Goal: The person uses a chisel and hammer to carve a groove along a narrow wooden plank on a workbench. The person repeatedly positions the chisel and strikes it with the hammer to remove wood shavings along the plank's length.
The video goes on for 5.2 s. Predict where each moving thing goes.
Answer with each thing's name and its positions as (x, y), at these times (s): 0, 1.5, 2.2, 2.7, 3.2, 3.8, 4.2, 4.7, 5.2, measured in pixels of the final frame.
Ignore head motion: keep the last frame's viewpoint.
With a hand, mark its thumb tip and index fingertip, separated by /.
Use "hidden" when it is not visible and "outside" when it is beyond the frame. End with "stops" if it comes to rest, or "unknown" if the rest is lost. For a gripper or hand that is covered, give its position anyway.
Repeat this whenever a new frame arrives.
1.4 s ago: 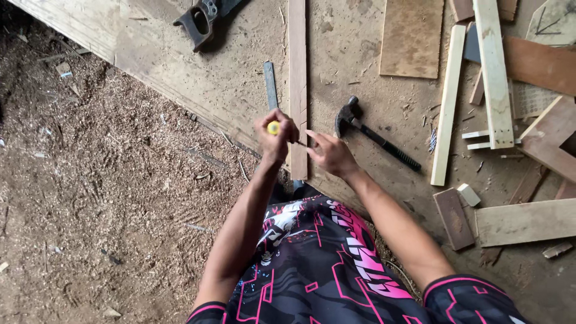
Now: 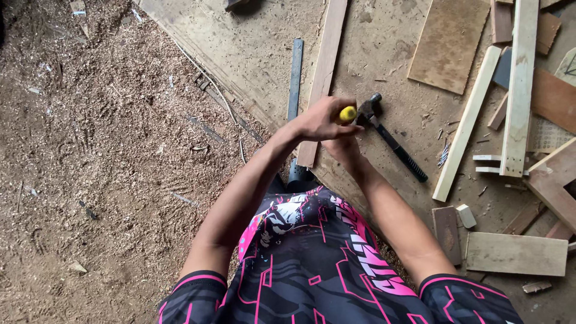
yellow-handled chisel: (345, 116) (335, 114) (337, 118) (324, 103) (318, 106) (324, 111) (326, 114) (331, 121) (329, 113)
black claw hammer: (387, 137) (482, 111) (411, 131) (401, 125) (417, 131) (410, 131) (404, 133) (400, 135) (389, 133)
left hand: (358, 130)/(345, 120) (349, 120)/(332, 125) (350, 122)/(334, 124) (341, 107)/(330, 116) (336, 102)/(320, 114) (342, 109)/(327, 121) (344, 111)/(331, 122) stops
right hand: (323, 128)/(323, 114) (451, 141)/(439, 135) (413, 151)/(417, 150) (406, 142)/(412, 150) (421, 147)/(422, 158) (410, 146)/(414, 155) (406, 148)/(410, 154) (402, 147)/(405, 152) (386, 147)/(390, 145)

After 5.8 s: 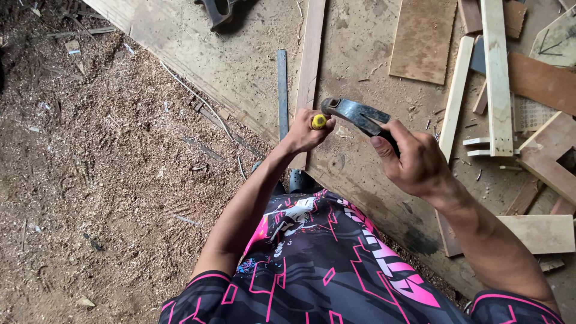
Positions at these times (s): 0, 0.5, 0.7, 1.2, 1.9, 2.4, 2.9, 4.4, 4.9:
yellow-handled chisel: (319, 121) (320, 119) (317, 120) (314, 119) (314, 121) (315, 124) (312, 124) (261, 108) (278, 106)
black claw hammer: (373, 127) (367, 128) (363, 127) (368, 126) (359, 126) (361, 128) (365, 133) (433, 183) (433, 183)
long narrow pinkish wooden plank: (307, 79) (307, 79) (307, 79) (307, 79) (307, 79) (307, 79) (307, 79) (307, 79) (322, 76)
left hand: (336, 120)/(321, 133) (336, 118)/(325, 130) (334, 119)/(328, 129) (332, 118)/(321, 132) (333, 119)/(323, 132) (333, 124)/(325, 131) (332, 127)/(329, 127) (250, 119)/(256, 108) (270, 115)/(274, 102)
right hand: (373, 140)/(378, 137) (370, 141)/(375, 137) (368, 140)/(374, 140) (373, 140)/(376, 138) (362, 142)/(362, 130) (364, 144)/(370, 138) (371, 152)/(373, 149) (339, 145)/(343, 142) (303, 179)/(295, 158)

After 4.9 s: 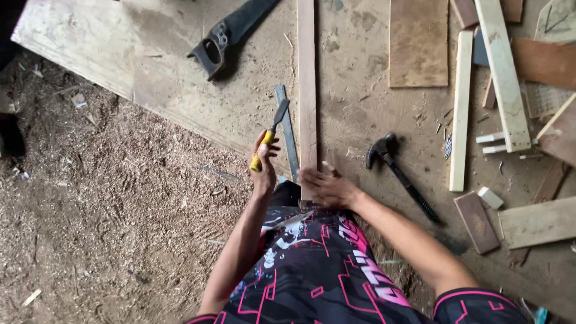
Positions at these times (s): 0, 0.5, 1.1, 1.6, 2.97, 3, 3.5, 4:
yellow-handled chisel: (270, 135) (291, 141) (359, 156) (357, 162) (367, 138) (366, 138) (365, 135) (365, 132)
left hand: (264, 146)/(267, 132) (290, 158)/(284, 136) (302, 176)/(294, 141) (320, 177)/(307, 132) (314, 177)/(289, 133) (314, 176)/(290, 134) (327, 174)/(300, 146) (318, 175)/(294, 149)
right hand: (310, 197)/(299, 177) (348, 156)/(338, 156) (350, 157)/(351, 167) (358, 179)/(366, 166) (364, 139)/(373, 128) (364, 139)/(373, 128) (359, 137)/(367, 125) (360, 133)/(368, 123)

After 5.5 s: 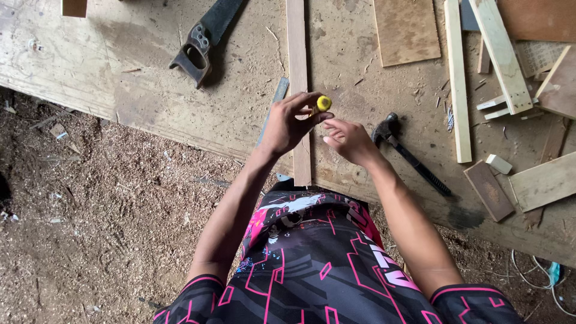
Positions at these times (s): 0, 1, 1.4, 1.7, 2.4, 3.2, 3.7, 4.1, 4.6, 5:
yellow-handled chisel: (319, 106) (332, 118) (331, 121) (331, 122) (329, 125) (326, 123) (323, 128) (319, 130) (319, 128) (317, 125)
black claw hammer: (408, 156) (408, 156) (408, 156) (408, 156) (408, 156) (408, 156) (401, 148) (404, 148) (400, 111) (387, 139)
left hand: (328, 117)/(325, 92) (332, 119)/(335, 122) (333, 122)/(332, 129) (332, 123)/(331, 130) (332, 126)/(331, 132) (346, 121)/(335, 133) (342, 124)/(328, 139) (339, 125)/(323, 140) (338, 125)/(323, 138) (333, 127)/(326, 135)
right hand: (328, 140)/(327, 126) (318, 130)/(313, 133) (314, 132)/(318, 137) (316, 132)/(317, 135) (312, 130)/(313, 133) (320, 128)/(318, 132) (375, 138)/(389, 127) (400, 152)/(406, 137) (403, 130)/(403, 132) (394, 153)/(390, 136)

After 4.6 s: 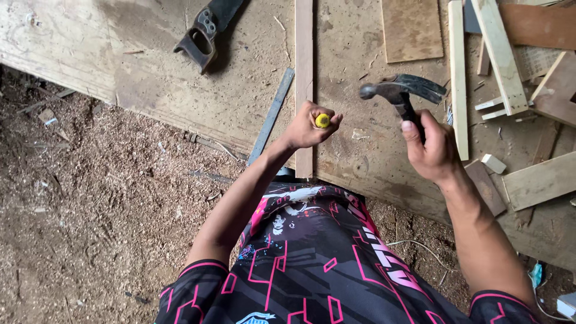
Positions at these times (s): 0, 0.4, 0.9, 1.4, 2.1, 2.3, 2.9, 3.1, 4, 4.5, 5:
yellow-handled chisel: (321, 121) (319, 118) (323, 120) (323, 122) (328, 84) (337, 94) (330, 116) (330, 115) (324, 117) (325, 118) (280, 97)
black claw hammer: (405, 104) (395, 127) (404, 121) (432, 113) (401, 103) (402, 107) (375, 124) (383, 126) (455, 110) (448, 125) (401, 119)
left hand: (341, 118)/(325, 132) (336, 120)/(329, 129) (339, 121)/(327, 130) (341, 121)/(323, 133) (346, 84)/(333, 99) (354, 96)/(340, 107) (343, 119)/(337, 124) (343, 119)/(333, 125) (338, 116)/(327, 127) (340, 116)/(326, 126) (278, 72)/(275, 87)
right hand: (407, 125)/(406, 129) (399, 144)/(395, 128) (408, 144)/(402, 126) (431, 146)/(423, 135) (402, 118)/(412, 129) (402, 124)/(408, 129) (380, 137)/(386, 134) (386, 142)/(384, 125) (414, 142)/(408, 136) (421, 149)/(417, 141) (398, 130)/(403, 141)

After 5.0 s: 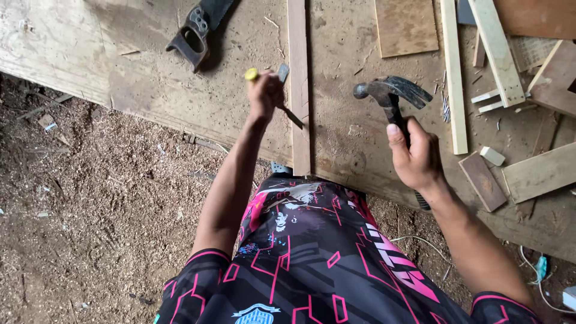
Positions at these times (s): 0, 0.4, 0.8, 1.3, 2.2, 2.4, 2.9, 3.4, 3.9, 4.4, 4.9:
yellow-handled chisel: (275, 99) (276, 99) (287, 106) (335, 102) (342, 109) (342, 110) (341, 112) (341, 113) (333, 113) (331, 115) (326, 109)
black claw hammer: (395, 117) (389, 123) (377, 131) (361, 133) (361, 138) (361, 138) (361, 138) (361, 138) (361, 138) (368, 136) (420, 109)
left hand: (273, 74)/(269, 88) (278, 87)/(274, 96) (300, 95)/(293, 108) (341, 89)/(331, 110) (347, 97)/(328, 114) (347, 98)/(328, 114) (346, 100)/(327, 114) (347, 102)/(326, 115) (349, 123)/(340, 122) (342, 121)/(336, 123) (340, 115)/(327, 122)
right hand: (392, 129)/(398, 139) (385, 137)/(388, 147) (373, 140)/(377, 146) (358, 133)/(367, 130) (313, 125)/(314, 121) (313, 123)/(314, 120) (313, 120)/(313, 118) (312, 117)/(312, 118) (319, 121)/(316, 111) (365, 138)/(372, 130) (422, 135)/(415, 141)

